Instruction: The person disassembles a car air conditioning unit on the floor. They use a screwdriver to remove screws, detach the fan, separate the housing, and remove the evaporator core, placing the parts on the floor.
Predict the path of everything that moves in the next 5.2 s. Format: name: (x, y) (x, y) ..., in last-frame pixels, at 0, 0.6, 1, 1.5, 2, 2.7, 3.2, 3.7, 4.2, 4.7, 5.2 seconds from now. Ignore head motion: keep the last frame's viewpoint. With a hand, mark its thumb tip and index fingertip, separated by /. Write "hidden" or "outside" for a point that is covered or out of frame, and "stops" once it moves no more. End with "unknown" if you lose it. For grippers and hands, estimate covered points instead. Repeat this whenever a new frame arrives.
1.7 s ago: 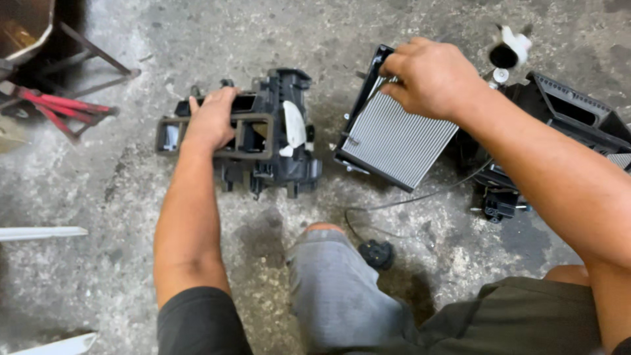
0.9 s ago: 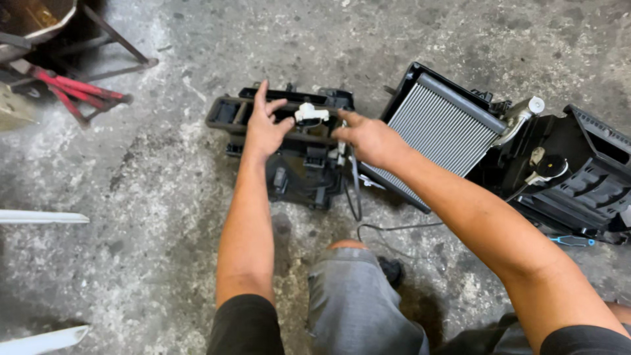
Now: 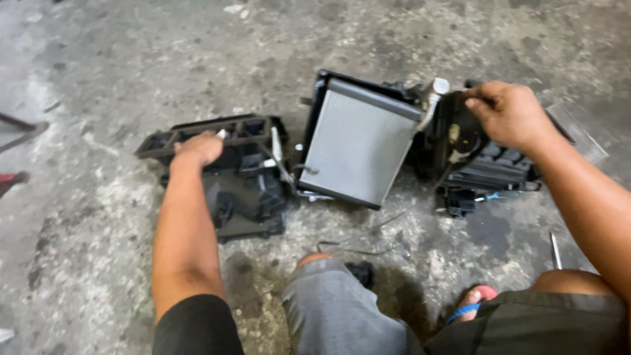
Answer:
silver evaporator core: (360, 144) (360, 144) (350, 144) (395, 123) (376, 125) (461, 61) (474, 62) (526, 48) (553, 47) (498, 65) (480, 78)
black lower housing with blower intake: (434, 143) (472, 140) (491, 145) (511, 171) outside stops
left hand: (221, 133)/(215, 130) (330, 62)/(310, 45) (415, 130)/(408, 105) (362, 38)/(352, 23) (174, 19)/outside outside outside (391, 25)/outside (372, 41)/outside outside outside
right hand: (471, 103)/(472, 96) (459, 114)/(456, 105) (481, 124)/(479, 115) (457, 110)/(457, 104) (487, 80)/(433, 98) (515, 78)/(509, 65) (528, 88)/(520, 68) (523, 86)/(525, 61) (531, 87)/(536, 60) (547, 84)/(529, 72) outside/(544, 74)

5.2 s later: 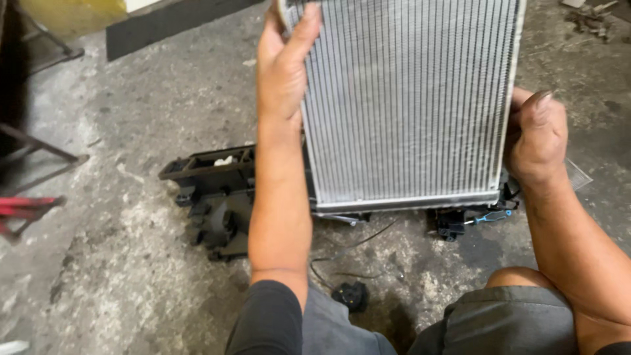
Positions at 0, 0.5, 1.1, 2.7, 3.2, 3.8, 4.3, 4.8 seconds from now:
silver evaporator core: (406, 99) (421, 109) (399, 70) hidden hidden (447, 114) outside outside
sensor wire with white plug: hidden (479, 203) (544, 97) hidden (527, 267) (491, 250) stops
left hand: (310, 16)/outside (316, 54)/(339, 51) (307, 43)/(331, 38) unknown
right hand: (546, 105)/(484, 100) (549, 159)/(450, 115) (562, 127)/(507, 89) (620, 101)/(608, 106) (524, 253)/(515, 255) (541, 198)/(589, 160) (491, 168)/(563, 153) outside

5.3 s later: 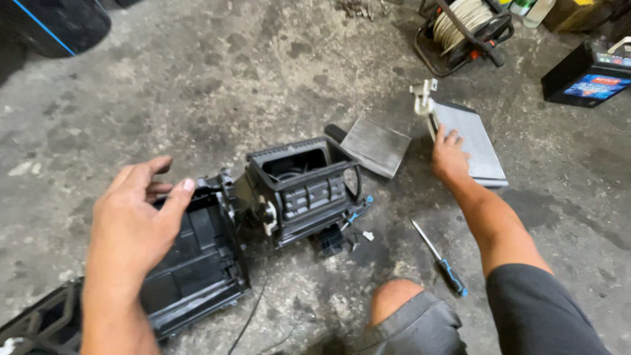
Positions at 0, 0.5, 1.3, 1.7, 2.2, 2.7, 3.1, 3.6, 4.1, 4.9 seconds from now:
silver evaporator core: (468, 141) (430, 108) (426, 117) stops
pleated cabin air filter: (376, 147) (376, 147) (371, 139) (345, 89) (117, 110) (92, 127) (116, 121) (191, 152) (172, 124) (155, 162)
left hand: (189, 185)/(167, 160) (120, 222)/(87, 206) (175, 202)/(150, 183) (211, 178)/(190, 156) (127, 124)/(69, 106) (115, 140)/outside (109, 143)/outside (119, 144)/(102, 99) (130, 160)/(46, 85) (140, 174)/(62, 113)
right hand: (436, 156)/(443, 121) (411, 126)/(405, 101) (378, 162)/(372, 142) (385, 107)/(386, 82) (213, 94)/(219, 53) (189, 124)/(194, 77) (205, 136)/(206, 92) (249, 109)/(248, 95) (275, 90)/(270, 75) (213, 195)/(218, 163)

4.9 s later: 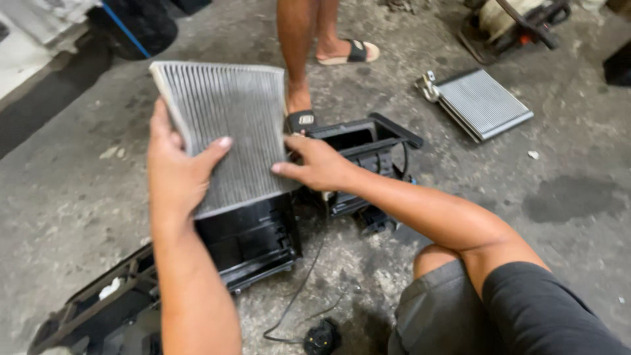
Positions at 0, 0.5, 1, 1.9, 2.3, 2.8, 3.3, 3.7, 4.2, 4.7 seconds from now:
black lower housing with blower intake: (301, 202) (301, 202) (301, 202) (301, 202) (301, 202) (301, 202) (301, 202) (301, 202) (301, 202) (289, 187)
pleated cabin air filter: (232, 136) (197, 172) (141, 211) (396, 173) (398, 228) stops
long black filter cover: (398, 130) (398, 130) (379, 125) (405, 132) (462, 179) (355, 128) (269, 136) (202, 186) (235, 156) (297, 114)
round black control dial with cable: (321, 337) (321, 337) (321, 337) (321, 337) (321, 337) (287, 335) (163, 200) (197, 238) (228, 274) (228, 274)
left hand: (225, 142)/(169, 91) (188, 172)/(148, 130) (132, 202)/(84, 174) (382, 179)/(368, 150) (294, 235)/(282, 209) (245, 298)/(253, 317) (172, 170)/(166, 170) (218, 161)/(209, 155) (138, 261)/(127, 257) (204, 199)/(170, 187)
right hand: (276, 167)/(279, 141) (417, 112)/(422, 115) (390, 143)/(399, 129) (443, 182)/(441, 161) (474, 194)/(482, 194) (385, 153)/(392, 132) (268, 120)/(257, 117) (232, 201)/(218, 194) (245, 173)/(246, 168) (314, 130)/(325, 106)

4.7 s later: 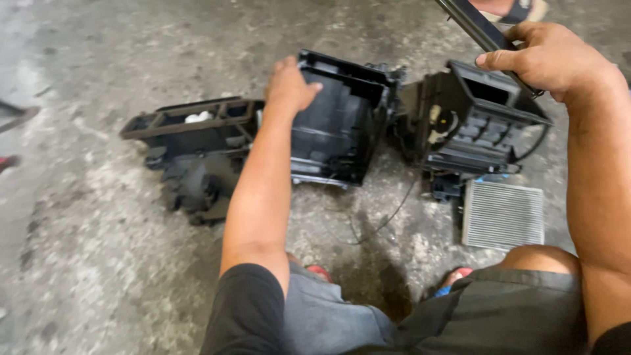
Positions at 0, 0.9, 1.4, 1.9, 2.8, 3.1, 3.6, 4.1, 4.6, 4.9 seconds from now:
black lower housing with blower intake: (404, 118) (319, 116) stops
long black filter cover: (485, 37) (400, 61) (388, 184) (323, 180) stops
black plastic bracket: (445, 186) (445, 186) (445, 186) (445, 186) (451, 192) (450, 199) (423, 180) (414, 187) (406, 196) (386, 204)
small black connector module: hidden (476, 151) hidden hidden (472, 155) (466, 159) (438, 164) (403, 184) (396, 196) (376, 204)
blue and black screwdriver: (490, 177) (490, 177) (490, 177) (490, 177) (490, 177) (490, 177) (488, 169) (485, 159) (475, 178) (475, 178)
left hand: (317, 87)/(291, 58) (211, 119)/(189, 108) (264, 46)/(231, 23) (310, 62)/(291, 35) (455, 192)/(443, 170) (456, 214)/(437, 182) (419, 150)/(408, 157) (397, 157)/(414, 168) (394, 167)/(406, 176) (372, 178)/(384, 184)
right hand: (487, 67)/(511, 46) (412, 95)/(420, 78) (412, 193)/(410, 188) (400, 118)/(395, 131) (469, 163)/(473, 144) (460, 167)/(473, 149) (429, 172)/(433, 160) (466, 180)/(472, 170) (466, 140)/(479, 120) (456, 148)/(470, 131)

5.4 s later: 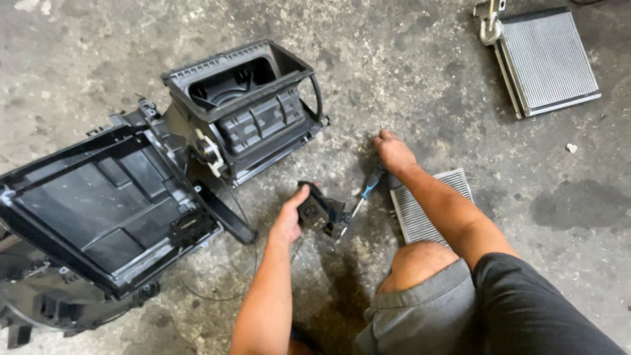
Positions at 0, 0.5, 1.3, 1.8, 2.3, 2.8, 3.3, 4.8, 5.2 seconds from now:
black plastic bracket: (323, 211) (319, 207) (314, 214) (309, 219) (311, 220) (326, 213) (328, 214) (336, 198) (342, 183)
small black connector module: (313, 212) (309, 208) (303, 217) (298, 222) (301, 224) (316, 215) (318, 215) (326, 200) (332, 186)
left hand: (304, 186)/(317, 185) (302, 178)/(318, 180) (294, 188)/(310, 186) (289, 193)/(305, 190) (291, 194)/(306, 193) (308, 186)/(322, 185) (314, 186)/(327, 187) (321, 164)/(339, 168) (324, 148)/(345, 152)
right hand: (377, 147)/(371, 140) (399, 98)/(398, 108) (405, 106)/(413, 120) (427, 90)/(439, 84) (421, 116)/(434, 122) (376, 146)/(383, 132) (376, 149)/(381, 139) (376, 168)/(364, 164) (373, 203)/(368, 189)

